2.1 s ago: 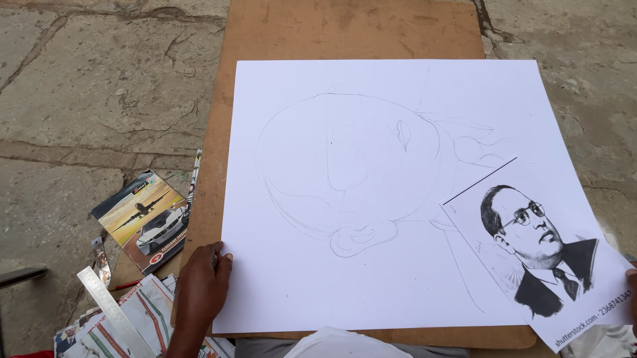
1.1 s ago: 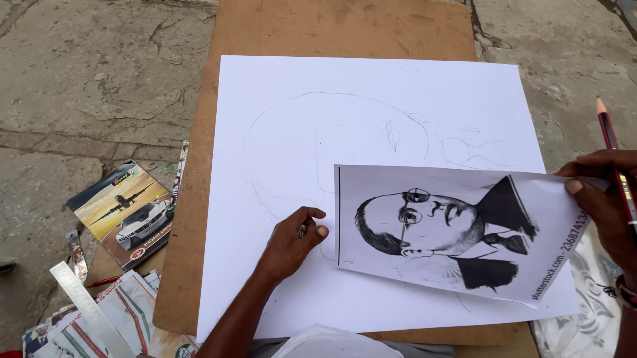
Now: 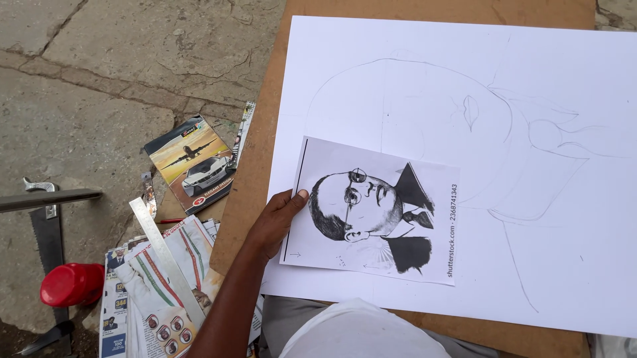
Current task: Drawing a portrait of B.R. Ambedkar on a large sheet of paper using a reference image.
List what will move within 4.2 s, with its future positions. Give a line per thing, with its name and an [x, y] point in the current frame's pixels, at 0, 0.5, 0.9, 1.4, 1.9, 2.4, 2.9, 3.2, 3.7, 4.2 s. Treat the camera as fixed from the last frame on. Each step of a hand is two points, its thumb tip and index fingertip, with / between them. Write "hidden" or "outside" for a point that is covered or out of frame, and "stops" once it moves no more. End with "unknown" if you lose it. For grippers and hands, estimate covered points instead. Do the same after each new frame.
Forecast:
black-and-white reference portrait printout: [372, 212] [369, 226] [308, 227] [311, 221] [317, 224] [310, 231] [316, 228] [323, 225] [314, 231] [314, 236]
red pencil with black end: hidden hidden [482, 166] [384, 104] [408, 100] [452, 80] [425, 79] [427, 81] [438, 87] [415, 78]
left hand: [304, 191]/[313, 202] [303, 206]/[307, 220] [242, 208]/[248, 205] [247, 200]/[249, 198] [250, 189]/[247, 202] [241, 202]/[237, 212] [253, 195]/[249, 203] [258, 193]/[253, 203] [247, 201]/[243, 209] [246, 205]/[245, 216]

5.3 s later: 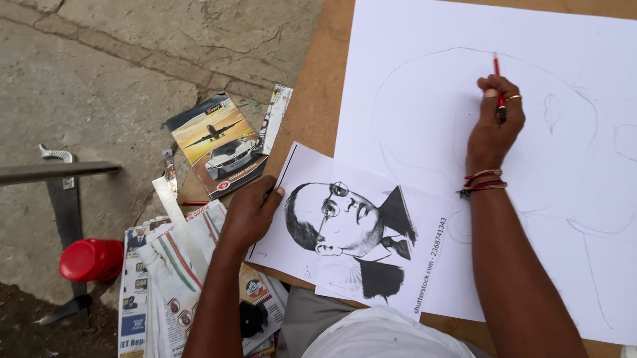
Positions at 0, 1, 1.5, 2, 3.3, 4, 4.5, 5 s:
black-and-white reference portrait printout: [348, 229] [338, 242] [339, 244] [340, 245] stops
red pencil with black end: [499, 87] [490, 84] [478, 78] [479, 75] [466, 76] [451, 82] [443, 86] [431, 90]
left hand: [280, 189]/[274, 197] [268, 203]/[266, 212] [269, 204]/[268, 212] [268, 206]/[267, 215] [270, 204]/[269, 213] stops
right hand: [489, 91]/[487, 80] [499, 80]/[489, 79] [482, 76]/[478, 73] [479, 75]/[474, 71] [468, 76]/[463, 72] [452, 83]/[448, 78] [443, 86]/[439, 81] [433, 91]/[429, 86]

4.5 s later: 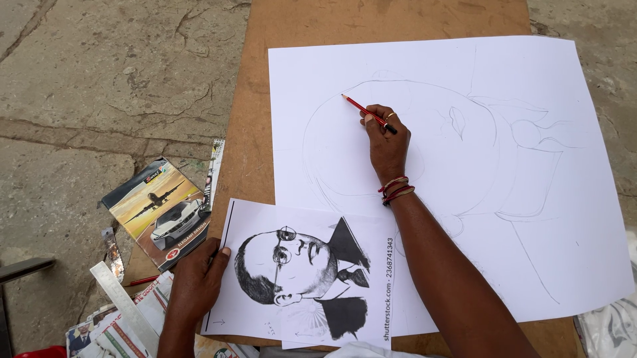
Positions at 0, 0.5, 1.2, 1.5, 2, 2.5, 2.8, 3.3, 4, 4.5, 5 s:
red pencil with black end: [369, 114] [359, 119] [354, 141] [405, 134] [413, 146] [409, 147] [389, 155] stops
small eraser in worn sleeve: hidden hidden hidden [168, 192] [241, 103] [269, 96] [307, 90] [346, 82] [332, 90] [360, 79] [351, 85]
left hand: [227, 248]/[228, 255] [228, 247]/[229, 255] [228, 245]/[229, 252] [188, 194]/[180, 175] [255, 101]/[253, 104] [271, 107]/[268, 87] [303, 94]/[308, 84] [344, 85]/[344, 80] [329, 94]/[331, 88] [356, 82]/[357, 78] [348, 88]/[348, 83]
right hand: [369, 115]/[365, 111] [361, 120]/[357, 116] [357, 143]/[351, 138] [398, 140]/[393, 129] [406, 157]/[402, 145] [398, 158]/[397, 145] [378, 170]/[378, 153] [376, 173]/[375, 153] stops

